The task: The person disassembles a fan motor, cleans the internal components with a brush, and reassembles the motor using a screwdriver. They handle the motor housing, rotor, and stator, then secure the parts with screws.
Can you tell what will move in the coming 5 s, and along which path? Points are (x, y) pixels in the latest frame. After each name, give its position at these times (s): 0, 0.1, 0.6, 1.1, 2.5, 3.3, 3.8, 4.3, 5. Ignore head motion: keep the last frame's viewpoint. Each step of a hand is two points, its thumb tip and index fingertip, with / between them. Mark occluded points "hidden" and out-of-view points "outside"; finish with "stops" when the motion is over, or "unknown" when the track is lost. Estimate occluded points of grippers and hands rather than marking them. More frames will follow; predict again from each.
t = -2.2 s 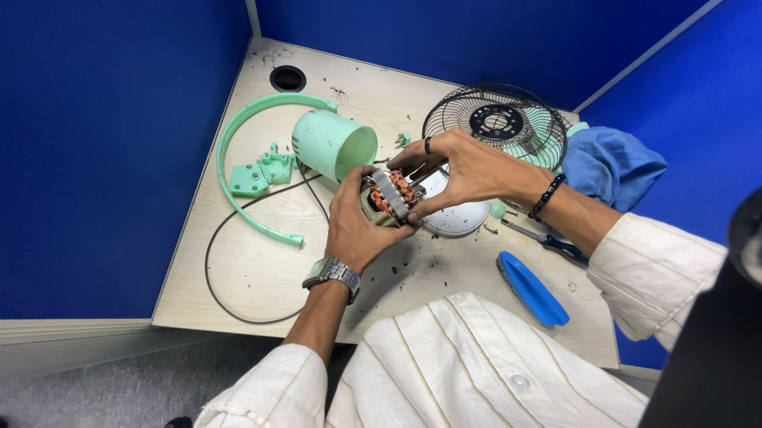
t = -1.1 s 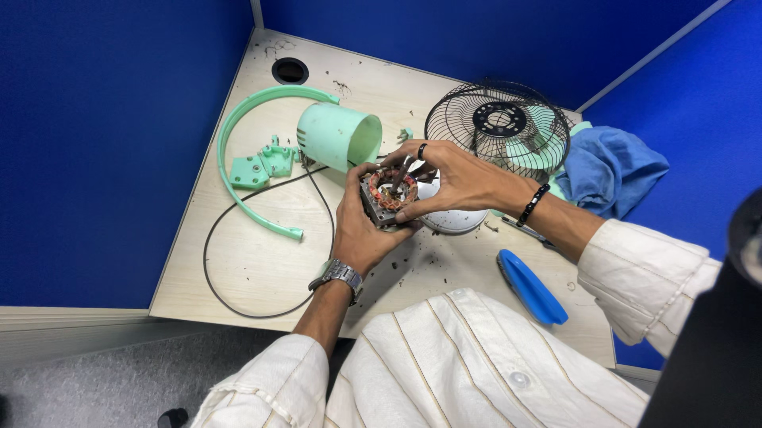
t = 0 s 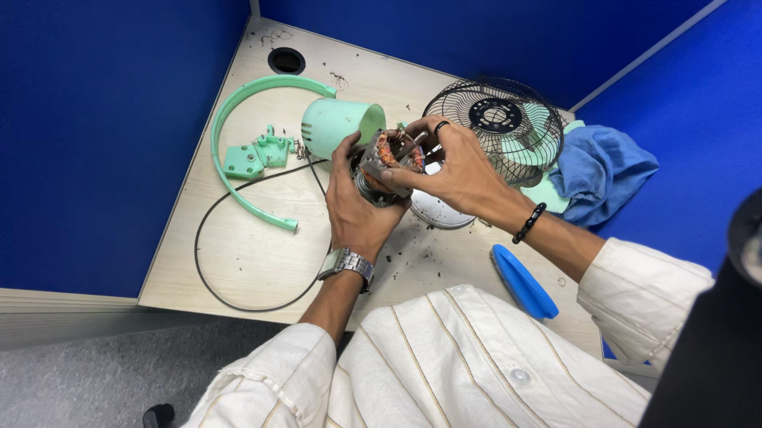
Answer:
fan motor with copper-wound stator: (388, 164) (387, 167) (379, 178) (355, 209) (353, 214) (354, 212) (346, 208) (345, 204) (352, 206)
round metal motor end cap: hidden hidden hidden (384, 171) (377, 175) (427, 183) (428, 221) (427, 240) (436, 202)
left hand: (412, 193)/(356, 133) (413, 193)/(354, 129) (401, 195)/(357, 151) (383, 223)/(339, 187) (379, 234)/(346, 184) (377, 232)/(343, 182) (375, 223)/(338, 182) stops
right hand: (388, 180)/(410, 135) (380, 187)/(407, 139) (363, 206)/(395, 160) (374, 230)/(388, 187) (371, 201)/(379, 155) (426, 209)/(425, 163) (458, 223)/(428, 208) (453, 221)/(413, 223) (454, 180)/(425, 185)

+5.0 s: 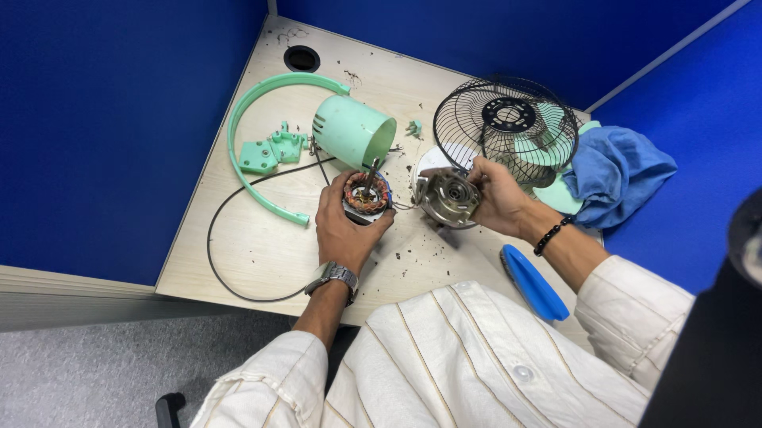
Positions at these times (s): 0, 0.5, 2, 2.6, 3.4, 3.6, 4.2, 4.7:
round metal motor end cap: (449, 197) (409, 155) (399, 165) (393, 162) (378, 184) (379, 182) (386, 179) (396, 174)
left hand: (391, 215)/(354, 173) (391, 220)/(355, 175) (398, 224)/(362, 183) (396, 221)/(359, 185) (392, 227)/(350, 186) (393, 227)/(351, 184) (394, 221)/(355, 180) (397, 238)/(349, 167)
right hand: (468, 175)/(439, 180) (416, 181)/(408, 124) (401, 180)/(392, 137) (390, 182)/(390, 132) (374, 219)/(365, 152) (380, 218)/(367, 153) (385, 213)/(371, 151) (393, 189)/(395, 151)

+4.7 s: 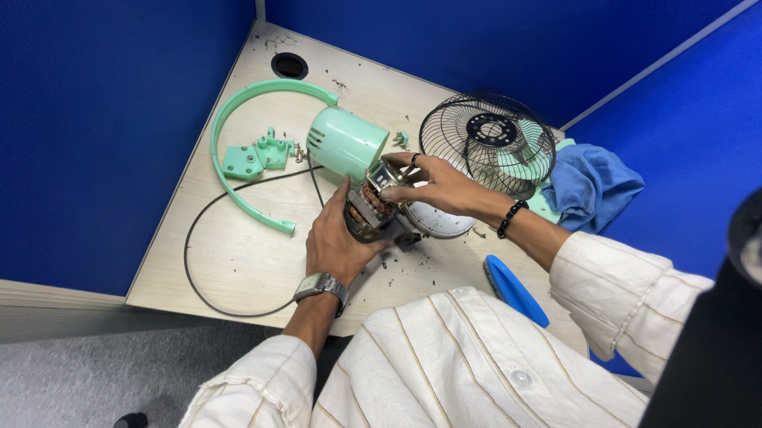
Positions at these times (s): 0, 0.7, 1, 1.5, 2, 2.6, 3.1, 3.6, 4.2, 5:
fan motor with copper-wound stator: (370, 210) (378, 206) (386, 207) (392, 206) (389, 201) (385, 208) (401, 206) (398, 204) (368, 211) (372, 215)
round metal motor end cap: (388, 181) (405, 186) (414, 192) (419, 193) (418, 196) (409, 199) (419, 203) (407, 198) (363, 201) (366, 208)
left hand: (387, 244)/(342, 173) (395, 235)/(356, 187) (405, 238)/(364, 196) (408, 238)/(369, 180) (406, 225)/(369, 172) (410, 235)/(364, 177) (424, 236)/(382, 174) (403, 196)/(372, 178) (348, 195)/(344, 187) (362, 207)/(344, 186)
right hand: (386, 195)/(387, 159) (406, 177)/(404, 171) (411, 182)/(423, 175) (421, 171)/(410, 184) (420, 168)/(407, 188) (406, 183)/(403, 202) (411, 169)/(397, 201) (416, 166)/(421, 203) (401, 212)/(392, 194) (407, 217)/(403, 238)

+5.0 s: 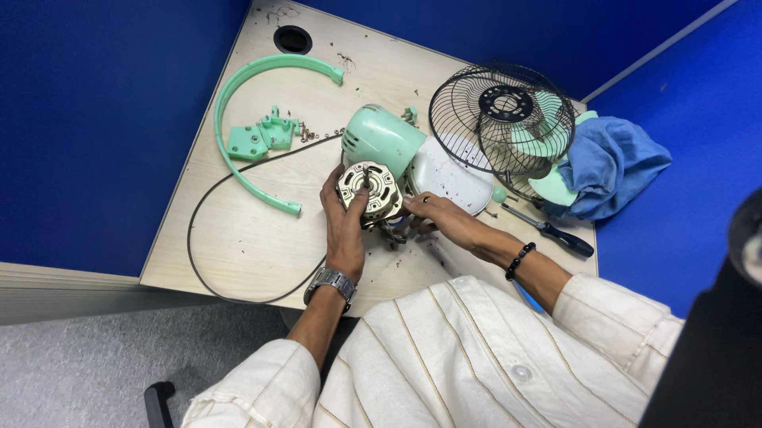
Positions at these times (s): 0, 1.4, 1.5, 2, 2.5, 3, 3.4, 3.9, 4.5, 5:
fan motor with copper-wound stator: (373, 197) (369, 194) (373, 193) (382, 185) (381, 178) (391, 169) (398, 169) (406, 174) (400, 173) (395, 183)
round metal motor end cap: (367, 190) (351, 187) (356, 187) (368, 180) (365, 177) (380, 165) (391, 163) (400, 163) (398, 166) (394, 180)
mint green plastic motor housing: (382, 139) (381, 137) (377, 136) (390, 133) (400, 131) (415, 128) (414, 126) (411, 128) (402, 128) (403, 136)
left hand: (361, 190)/(342, 167) (364, 191)/(349, 178) (366, 190)/(355, 175) (386, 192)/(348, 170) (383, 175)/(355, 166) (395, 162)/(365, 147) (396, 158)/(382, 136) (410, 148)/(378, 146) (418, 157)/(375, 149) (420, 177)/(373, 166)
right hand: (410, 199)/(406, 219) (388, 217)/(397, 173) (386, 219)/(392, 173) (403, 214)/(398, 157) (396, 210)/(405, 165) (408, 201)/(419, 155) (430, 186)/(428, 155) (443, 186)/(443, 159) (437, 184)/(424, 167) (435, 200)/(418, 194)

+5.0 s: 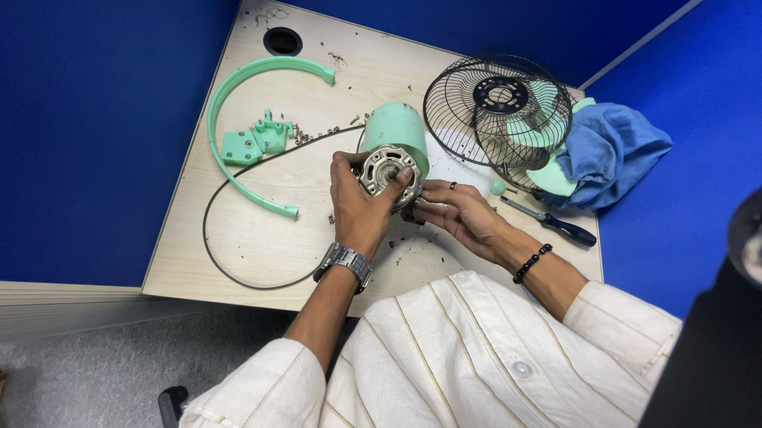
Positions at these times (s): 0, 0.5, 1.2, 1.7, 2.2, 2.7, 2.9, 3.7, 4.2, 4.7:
fan motor with copper-wound stator: (389, 177) (383, 193) (378, 183) (383, 187) (383, 187) (383, 187) (383, 187) (395, 188) stops
round metal motor end cap: (388, 174) (382, 189) (380, 196) (388, 201) (388, 200) (388, 200) (388, 200) (392, 197) stops
small metal screw: (331, 219) (331, 219) (331, 219) (331, 219) (331, 219) (352, 223) (377, 207) hidden hidden hidden
left hand: (412, 170)/(365, 161) (403, 184)/(360, 170) (386, 213)/(356, 162) (383, 229)/(355, 174) (327, 235)/(321, 215) (354, 235)/(344, 227) (375, 227)/(366, 217) (418, 219)/(409, 188) (410, 209)/(398, 166) (409, 211)/(402, 166)
right hand: (429, 192)/(413, 187) (418, 200)/(408, 195) (404, 185)/(402, 174) (409, 184)/(402, 170) (413, 187)/(411, 168) (423, 221)/(424, 214) (423, 223)/(418, 213) (442, 207)/(435, 199) (417, 193)/(416, 183) (418, 189)/(419, 177)

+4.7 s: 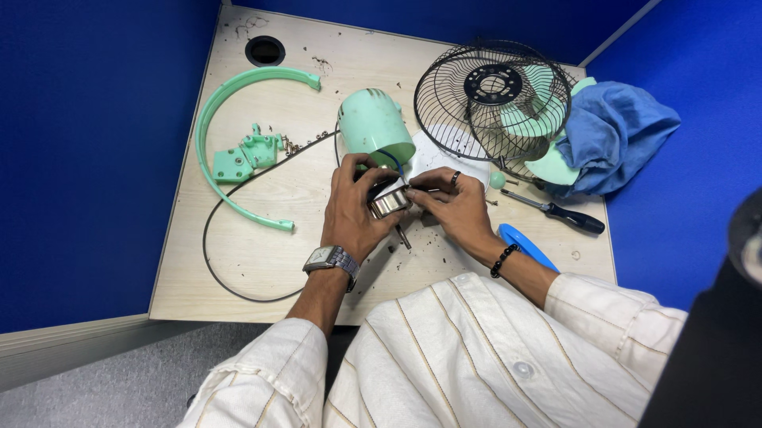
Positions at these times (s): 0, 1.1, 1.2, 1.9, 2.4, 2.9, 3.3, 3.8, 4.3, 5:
fan motor with copper-wound stator: (385, 195) (388, 200) (388, 203) (391, 202) (396, 204) (396, 204) (394, 209) (392, 202) (386, 202) (386, 178)
round metal motor end cap: (391, 204) (391, 215) (391, 217) (398, 214) (399, 215) (399, 216) (398, 220) (398, 217) (397, 216) hidden
left hand: (405, 220)/(393, 174) (398, 231)/(394, 188) (401, 232)/(395, 191) (398, 184)/(378, 176) (388, 174)/(370, 179) (383, 172)/(369, 181) (381, 177)/(365, 182) (394, 186)/(369, 182) (393, 200)/(379, 178) (411, 201)/(363, 128)
right hand: (412, 194)/(412, 182) (417, 209)/(416, 193) (417, 210)/(417, 196) (418, 203)/(418, 192) (412, 187)/(410, 181) (409, 184)/(409, 182) (414, 188)/(413, 189) (416, 201)/(418, 185) (413, 198)/(420, 178) (425, 192)/(410, 187)

